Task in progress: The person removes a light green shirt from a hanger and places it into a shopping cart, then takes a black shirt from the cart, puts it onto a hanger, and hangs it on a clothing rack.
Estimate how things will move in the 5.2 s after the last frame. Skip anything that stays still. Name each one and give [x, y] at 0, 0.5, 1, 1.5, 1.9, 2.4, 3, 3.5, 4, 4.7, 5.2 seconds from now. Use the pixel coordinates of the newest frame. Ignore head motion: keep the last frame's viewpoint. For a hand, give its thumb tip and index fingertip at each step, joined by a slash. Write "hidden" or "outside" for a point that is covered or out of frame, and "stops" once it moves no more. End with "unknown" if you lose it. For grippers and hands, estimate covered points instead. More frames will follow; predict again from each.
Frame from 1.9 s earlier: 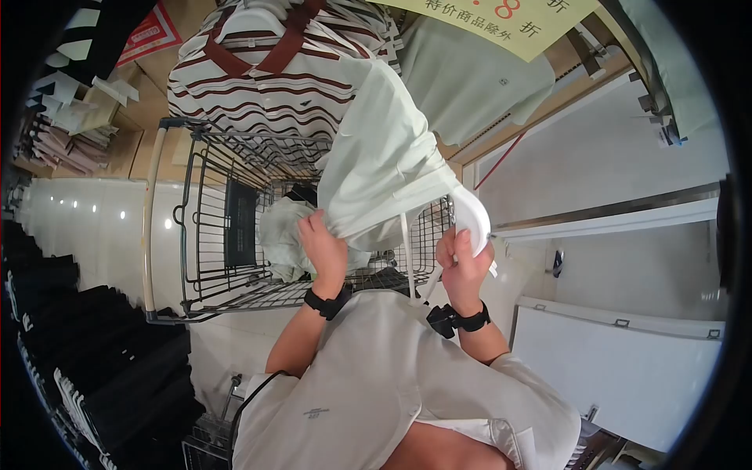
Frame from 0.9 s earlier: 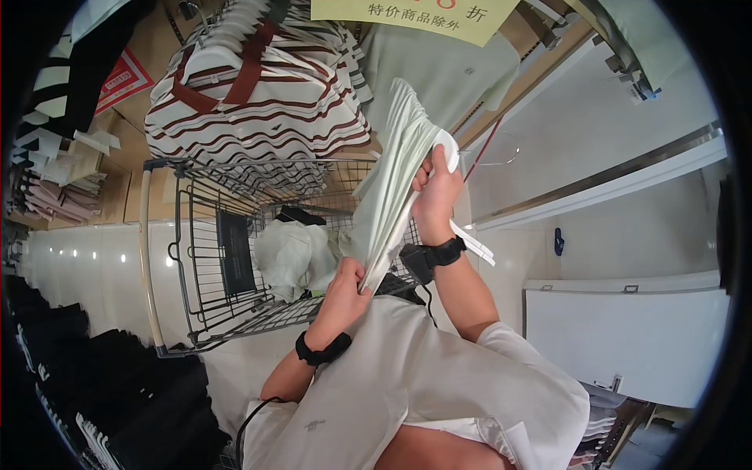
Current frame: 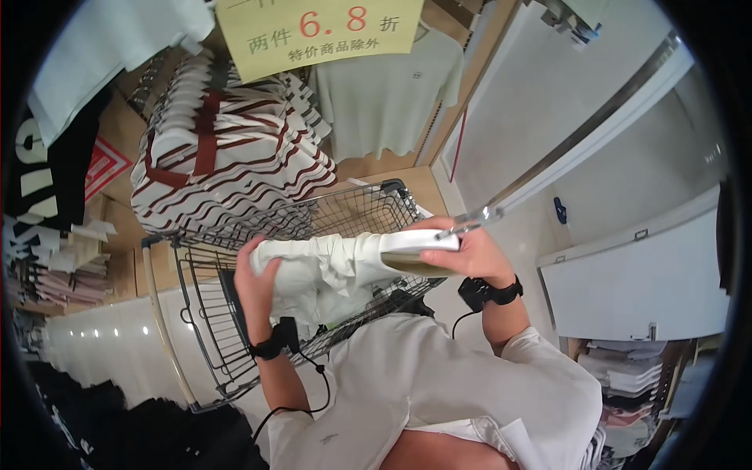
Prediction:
light green T-shirt: [335, 270] [351, 273] [361, 277] [361, 302] [364, 301] [347, 305] [351, 286] [335, 291] [315, 267] [323, 262] [335, 266]
white plastic hanger: [417, 241] [424, 216] [362, 220] [366, 281] [367, 294] [345, 290] [356, 300] [350, 262] [311, 189] [337, 202] [342, 215]
left hand: [273, 258]/[260, 244] [231, 268]/[202, 258] [314, 261]/[304, 252] [305, 281]/[306, 262] [316, 288]/[316, 273] [291, 292]/[289, 277] [302, 294]/[300, 277] [298, 283]/[295, 263] [261, 244]/[251, 229] [286, 249]/[276, 233] [286, 257]/[278, 241]
right hand: [423, 256]/[413, 234] [445, 228]/[445, 228] [397, 226]/[391, 201] [386, 285]/[352, 256] [359, 276]/[345, 272] [393, 266]/[391, 270] [373, 223]/[372, 212] [375, 236]/[367, 236] [354, 287]/[352, 256] [382, 245]/[361, 235] [351, 242]/[350, 224]

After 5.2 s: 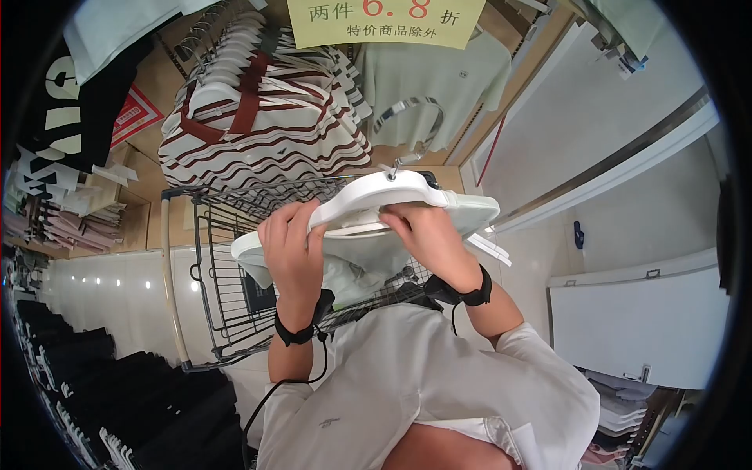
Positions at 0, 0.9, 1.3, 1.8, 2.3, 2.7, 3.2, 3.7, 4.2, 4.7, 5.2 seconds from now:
light green T-shirt: [364, 241] [324, 168] [320, 118] [294, 118] [357, 182] [494, 217] [555, 303] [570, 292] [572, 265] [575, 253] [564, 217]
white plastic hanger: [382, 190] [113, 80] hidden hidden hidden [625, 138] [647, 262] [640, 248] [649, 254] [641, 232] [619, 187]
metal wire shopping cart: [311, 268] [311, 268] [311, 268] [311, 268] [311, 268] [311, 268] [311, 268] [311, 268] [311, 268] [311, 268] [349, 259]
left hand: [317, 223]/[313, 205] [112, 188]/[102, 182] unknown
right hand: [384, 220]/[385, 203] [456, 185]/[466, 171] [392, 215]/[409, 181] [434, 299]/[427, 283] [551, 322]/[547, 317] [578, 329]/[576, 329] [588, 331]/[591, 327] [617, 287]/[620, 282] [644, 269]/[648, 259] [643, 253]/[647, 246] [626, 212]/[631, 207]

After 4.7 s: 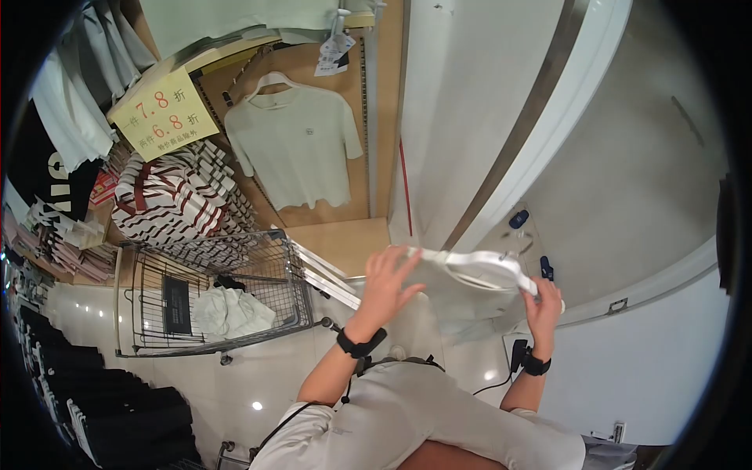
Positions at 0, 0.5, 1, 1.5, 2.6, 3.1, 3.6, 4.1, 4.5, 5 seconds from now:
light green T-shirt: [464, 300] [439, 258] [365, 195] [298, 147] [294, 163] stops
white plastic hanger: [484, 263] [428, 205] [335, 127] [278, 81] [272, 86] hidden hidden hidden hidden hidden
metal wire shopping cart: [217, 300] [213, 300] [212, 297] [211, 296] [210, 290] [203, 307] [198, 309] [195, 296] [196, 289] [193, 289]
left hand: [421, 284]/[418, 255] [272, 319]/[259, 317] [276, 326]/[268, 328] [276, 324]/[270, 328] [279, 325]/[271, 332] [220, 336]/[219, 337] [215, 341]/[212, 344] [214, 332]/[214, 336] [214, 311]/[218, 316] [211, 307]/[219, 315]
right hand: [524, 293]/[532, 282] [475, 237]/[484, 228] [367, 151]/[378, 146] [306, 95]/[315, 88] [283, 263]/[282, 254] [291, 324]/[297, 325] [282, 325]/[295, 330] [290, 315]/[299, 317] stops

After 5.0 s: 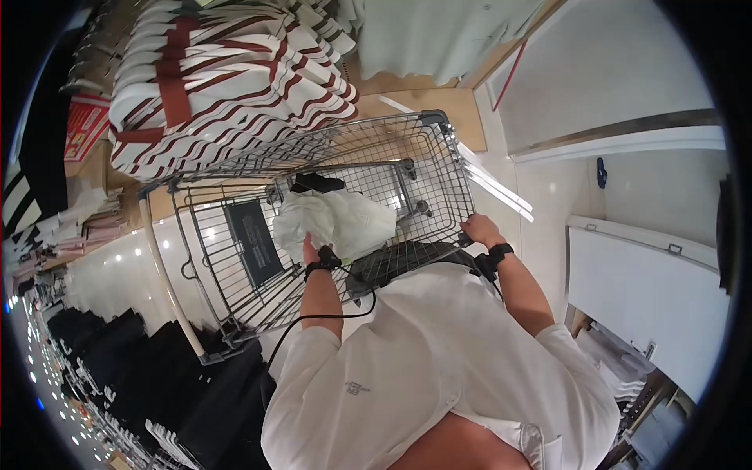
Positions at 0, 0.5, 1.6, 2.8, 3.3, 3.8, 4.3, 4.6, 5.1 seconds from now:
light green T-shirt: [333, 226] [335, 225] [380, 283] [338, 254] [355, 297] [372, 233] [350, 242] [344, 254] [378, 236]
metal wire shopping cart: [315, 226] [314, 222] [326, 236] stops
left hand: [309, 229]/[316, 233] [297, 236]/[297, 230] [342, 321]/[329, 314] [297, 276]/[300, 286] [302, 369]/[308, 347] [319, 241]/[337, 221] [263, 251]/[292, 223] [278, 258]/[311, 223] [297, 253]/[302, 238]
right hand: [459, 225]/[468, 228] [461, 224]/[468, 228] [418, 250]/[414, 206] [418, 276]/[412, 238] [400, 300]/[377, 260] [443, 237]/[437, 211] [466, 243]/[478, 242] [425, 265]/[411, 237] [459, 186]/[461, 173]

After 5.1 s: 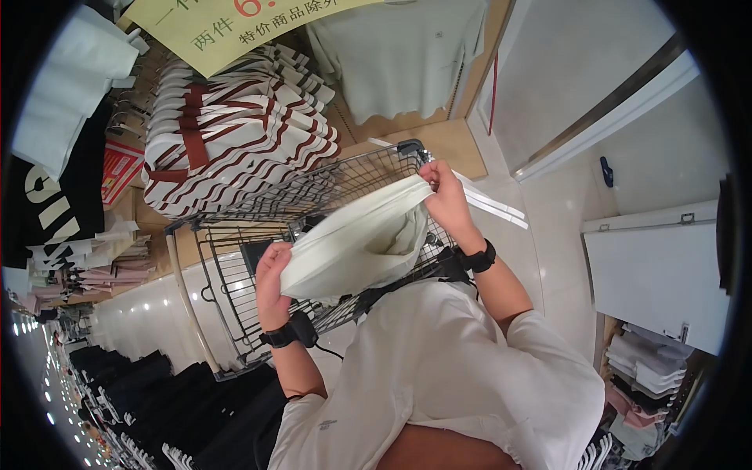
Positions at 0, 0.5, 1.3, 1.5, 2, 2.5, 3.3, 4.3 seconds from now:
light green T-shirt: [358, 244] [392, 228] [369, 233] [367, 246] [362, 252] [369, 236] [347, 243] [358, 264]
left hand: [286, 255]/[292, 246] [381, 245]/[374, 223] [295, 231]/[291, 228] [303, 234]/[300, 229] [336, 240]/[332, 226] [290, 251]/[286, 238] [287, 230]/[295, 221] [270, 275]/[270, 270]
right hand: [416, 190]/[416, 178] [393, 213]/[380, 194] [435, 216]/[426, 203] [422, 261]/[415, 254] [402, 258]/[399, 248] [436, 196]/[434, 184] [426, 224]/[425, 215] [449, 273]/[442, 269]

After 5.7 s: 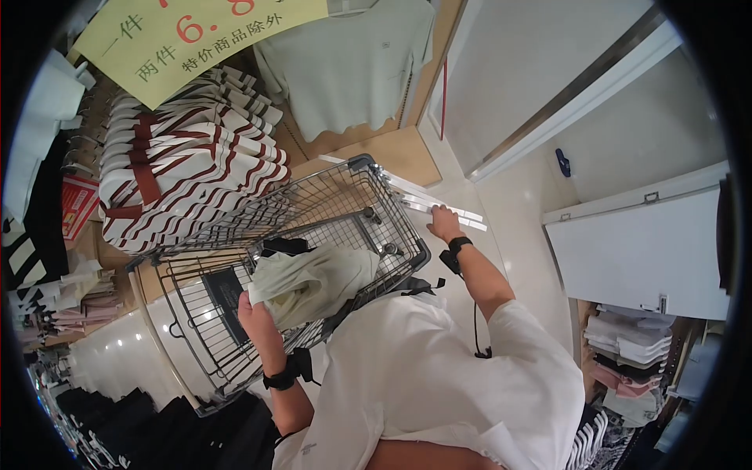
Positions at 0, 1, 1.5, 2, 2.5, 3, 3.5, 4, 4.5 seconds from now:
light green T-shirt: [305, 284] [306, 288] [301, 282] [231, 306] [207, 299] [176, 240] [214, 247] [251, 308] [213, 322]
white plastic hanger: [449, 217] [471, 211] [451, 218] [336, 251] [302, 270] [282, 267] [308, 176] [340, 274] [382, 233]
left hand: [255, 289]/[262, 288] [260, 291]/[266, 291] [249, 268]/[248, 261] [248, 288]/[232, 281] [258, 330]/[234, 317] [252, 318]/[225, 306] [279, 352]/[259, 326] [216, 338]/[165, 314] [152, 332]/[155, 322]
right hand: [430, 227]/[434, 211] [480, 223]/[487, 218] [497, 234]/[508, 231] [353, 273]/[367, 268] [269, 304]/[273, 289] [221, 340]/[233, 339] [236, 236]/[237, 249] [292, 317]/[302, 305] [344, 297]/[368, 279]

